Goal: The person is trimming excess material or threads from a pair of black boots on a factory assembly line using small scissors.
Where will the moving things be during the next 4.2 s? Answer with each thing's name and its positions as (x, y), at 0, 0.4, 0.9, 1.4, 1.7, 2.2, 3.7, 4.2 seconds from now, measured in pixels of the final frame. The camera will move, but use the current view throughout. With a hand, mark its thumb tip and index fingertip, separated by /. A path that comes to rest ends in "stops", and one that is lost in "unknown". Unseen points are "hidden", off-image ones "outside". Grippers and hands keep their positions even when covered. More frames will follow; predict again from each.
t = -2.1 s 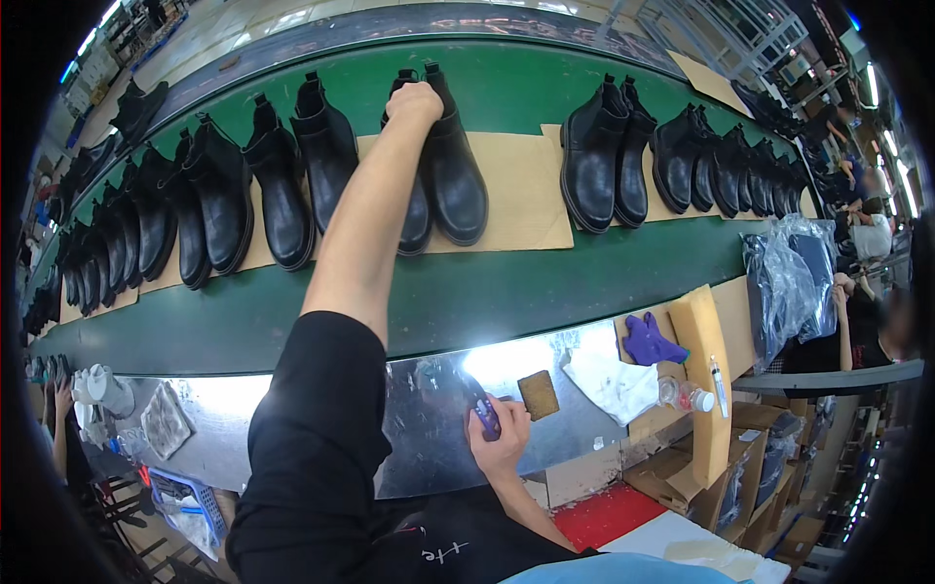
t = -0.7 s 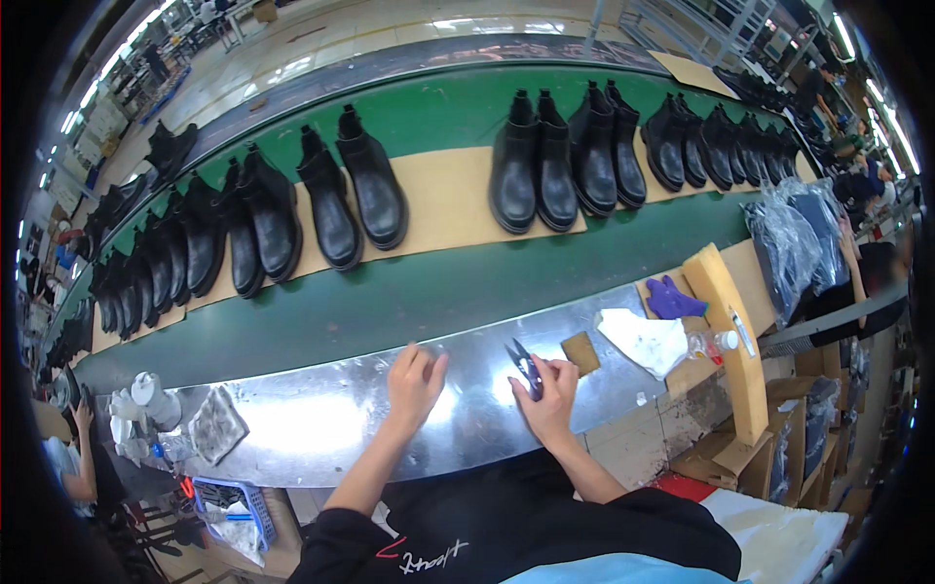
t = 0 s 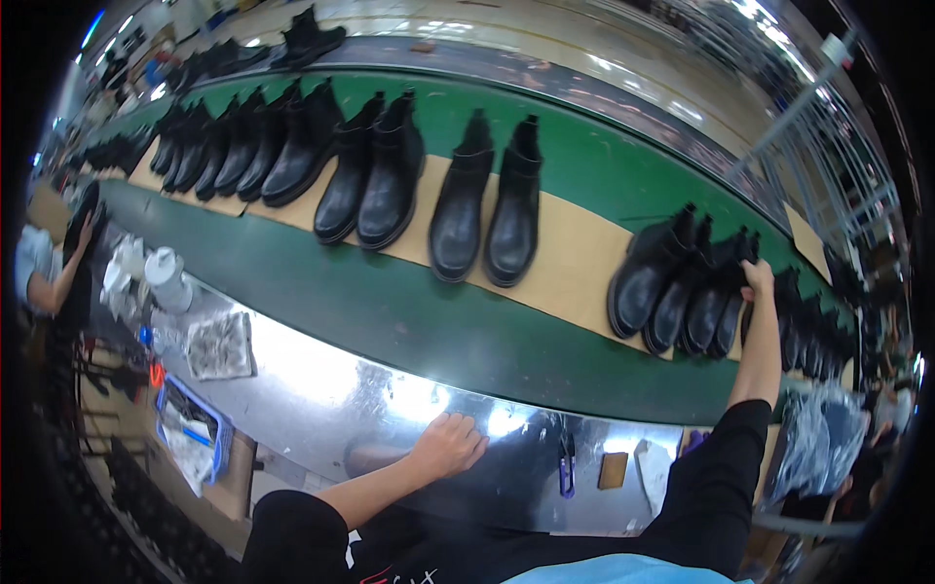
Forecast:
purple-handled thread snips: (565, 467) (565, 467) (565, 467) (565, 467) (565, 467) (565, 467) (577, 467) (587, 471)
black ankle boot: (709, 296) (725, 293) (791, 254) (498, 447) (467, 433) (459, 448) (475, 446) (502, 483)
black ankle boot: (732, 304) (756, 305) (775, 296) (450, 403) (408, 421) (368, 420) stops
left hand: (486, 440)/(468, 443) (490, 439)/(471, 440) (495, 434)/(477, 435) (457, 483)/(400, 438) (434, 513)/(384, 475) (353, 390)/(353, 384) (482, 510)/(462, 468) outside/(435, 517)
right hand: (744, 261)/(756, 264) (773, 270)/(773, 270) (832, 244)/(831, 237) (528, 445)/(504, 438) (437, 485)/(430, 479) (546, 497)/(557, 489) (563, 465)/(570, 477) (571, 466)/(571, 479)

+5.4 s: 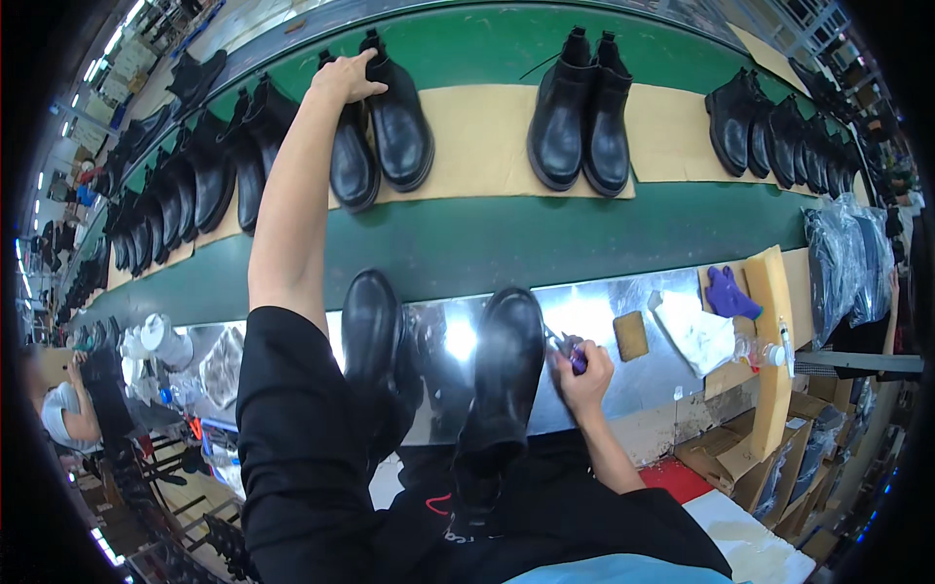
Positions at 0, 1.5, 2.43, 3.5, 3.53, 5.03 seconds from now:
purple-handled thread snips: (568, 350) (574, 354) (574, 348) (593, 340) stops
black ankle boot: (501, 387) (501, 387) (501, 387) (530, 389) (532, 383) (531, 381)
pair of black ankle boots: (377, 128) (465, 114) (465, 114) hidden hidden hidden
pair of black ankle boots: (263, 149) (272, 153) (343, 144) hidden hidden hidden
left hand: (385, 89)/(376, 50) (276, 131)/(262, 123) (367, 101)/(361, 76) (504, 441)/(486, 410) (506, 439)/(489, 406) (520, 453)/(490, 404)
right hand: (556, 355)/(575, 355) (565, 355)/(584, 359) (564, 347)/(581, 345) (581, 335)/(590, 351) stops

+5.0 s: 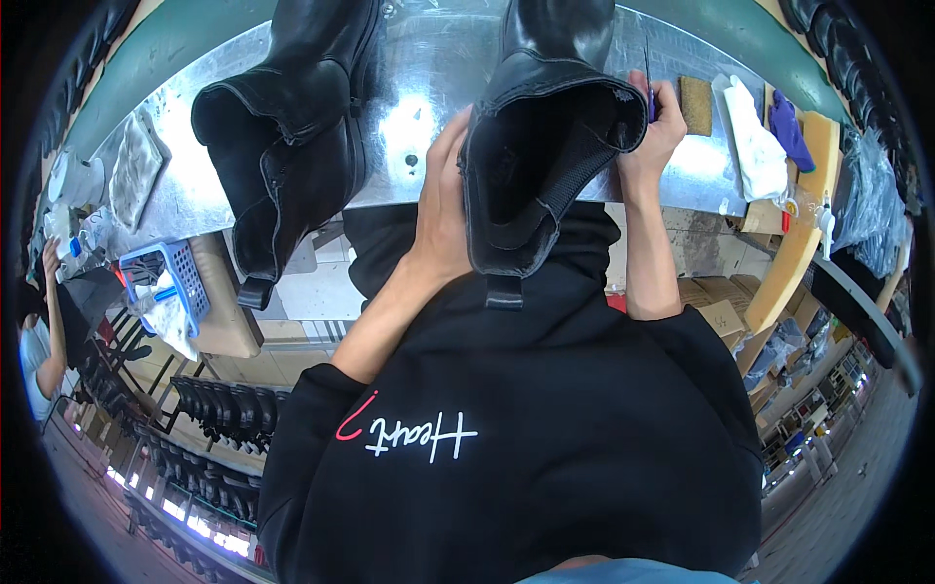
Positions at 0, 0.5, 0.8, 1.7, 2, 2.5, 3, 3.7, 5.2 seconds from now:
purple-handled thread snips: (649, 85) (649, 74) (651, 74) (650, 70) (683, 96) (634, 33) (653, 167) (631, 188) (636, 196)
black ankle boot: (549, 124) (548, 122) (547, 125) (547, 125) (551, 119) (546, 174) (578, 234) (578, 234) (574, 241)
left hand: (520, 232)/(484, 152) (464, 200)/(445, 152) (483, 189)/(459, 181) (472, 205)/(461, 182) (494, 200)/(479, 178) (464, 195)/(465, 180) (530, 211)/(547, 189) (530, 200)/(549, 180) (538, 215)/(552, 195)
right hand: (627, 74)/(637, 104) (629, 74)/(634, 102) (630, 74)/(635, 103) (629, 75)/(636, 104) (658, 66)/(643, 85) (576, 58)/(560, 104) (629, 209)/(616, 105) (632, 205)/(644, 157) (639, 215)/(654, 170)

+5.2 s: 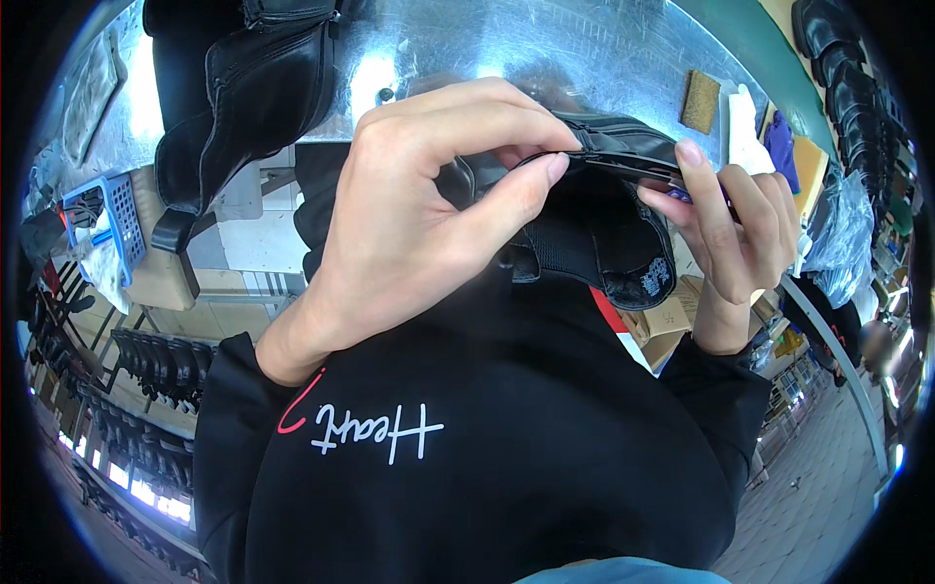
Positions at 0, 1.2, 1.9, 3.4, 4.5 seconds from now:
purple-handled thread snips: (650, 172) (648, 166) (651, 170) (764, 92) hidden
black ankle boot: (596, 204) (598, 202) (596, 203) (434, 84) (434, 84)
black ankle boot: (245, 85) (245, 85) (245, 85) (245, 85) (238, 46)
left hand: (544, 169)/(565, 148) (547, 161)/(567, 141) (548, 165)/(568, 145) (229, 224)/(172, 203) outside
right hand: (645, 194)/(681, 148) (644, 185)/(672, 148) (645, 190)/(680, 147) (801, 100)/(738, 51) outside

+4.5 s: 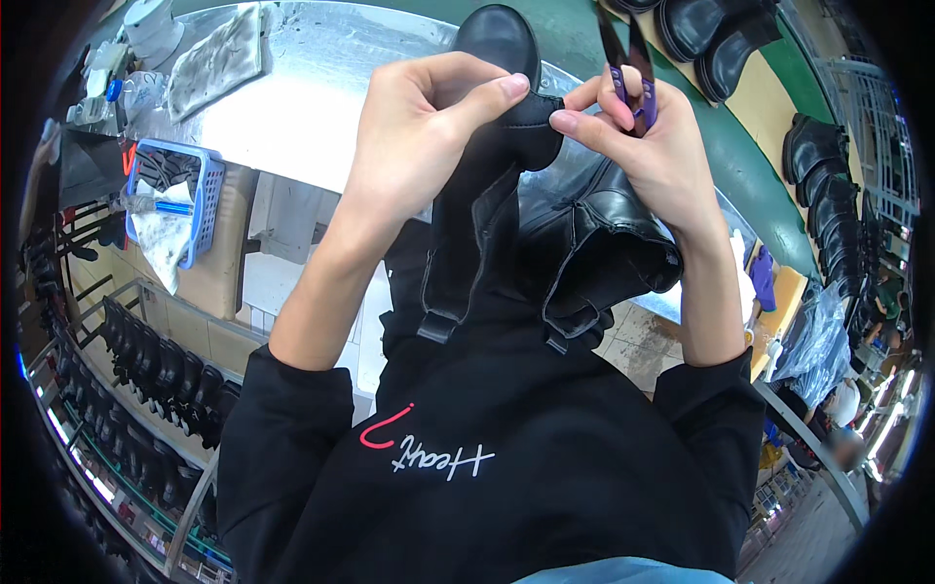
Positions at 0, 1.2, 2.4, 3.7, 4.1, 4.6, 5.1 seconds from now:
purple-handled thread snips: (630, 73) (615, 135) (611, 144) (698, 208) (699, 211) (700, 215) (641, 136)
black ankle boot: (486, 153) (492, 177) (492, 174) (496, 196) (483, 185) (541, 183) (526, 157)
left hand: (521, 86)/(515, 87) (525, 117)/(526, 123) (520, 129)/(535, 134) (518, 281)/(456, 197) (495, 255)/(456, 179) (480, 206)/(465, 114) (554, 206)/(575, 187)
right hand: (561, 122)/(595, 131) (612, 158)/(621, 116) (608, 163)/(616, 125) (695, 206)/(676, 212) (691, 237)/(683, 234) (693, 224)/(690, 215) (651, 159)/(628, 130)

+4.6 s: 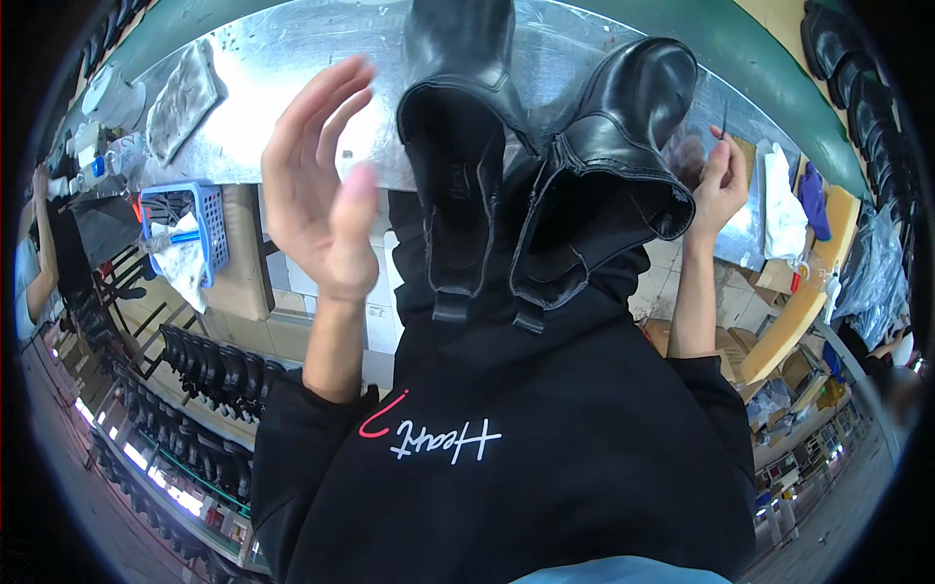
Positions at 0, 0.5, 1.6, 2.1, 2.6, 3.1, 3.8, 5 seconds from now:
purple-handled thread snips: (723, 128) (579, 36) (591, 113) (589, 114) (594, 113) (695, 101) hidden (753, 290)
black ankle boot: (608, 172) (608, 172) (608, 172) (608, 172) (608, 172) (608, 172) (608, 172) (638, 194)
black ankle boot: (457, 131) (446, 104) (437, 121) (436, 124) (438, 124) stops
left hand: (387, 181)/(343, 90) (495, 151)/(501, 124) (499, 126)/(487, 127) (499, 126)/(486, 131) (500, 127)/(486, 126) (500, 128)/(529, 102) (330, 186)/(363, 139) (581, 261)/(568, 227)
right hand: (717, 140)/(712, 129) (598, 60)/(563, 34) (610, 128)/(604, 115) (608, 132)/(601, 113) (611, 134)/(606, 115) (697, 120)/(685, 92) (711, 166)/(711, 161) (661, 251)/(718, 273)

